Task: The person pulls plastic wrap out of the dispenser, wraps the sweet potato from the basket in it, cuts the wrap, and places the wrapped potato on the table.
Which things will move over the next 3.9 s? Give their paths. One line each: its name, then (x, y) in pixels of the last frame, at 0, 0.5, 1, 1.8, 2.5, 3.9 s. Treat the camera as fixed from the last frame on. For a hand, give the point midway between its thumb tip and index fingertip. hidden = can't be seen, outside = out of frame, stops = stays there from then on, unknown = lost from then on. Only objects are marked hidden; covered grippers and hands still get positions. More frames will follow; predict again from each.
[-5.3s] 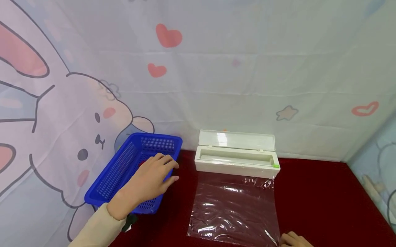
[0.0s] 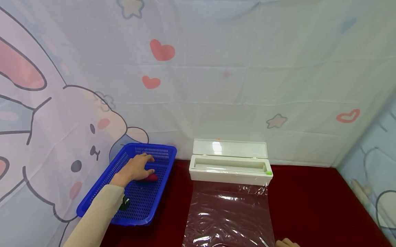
left hand: (156, 163) (156, 165) (156, 169) (155, 171) (153, 173) (153, 175)

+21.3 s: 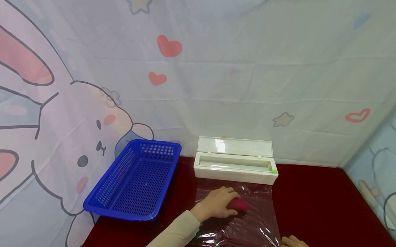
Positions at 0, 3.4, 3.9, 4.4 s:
left hand: (235, 200) (233, 197) (230, 195) (222, 199)

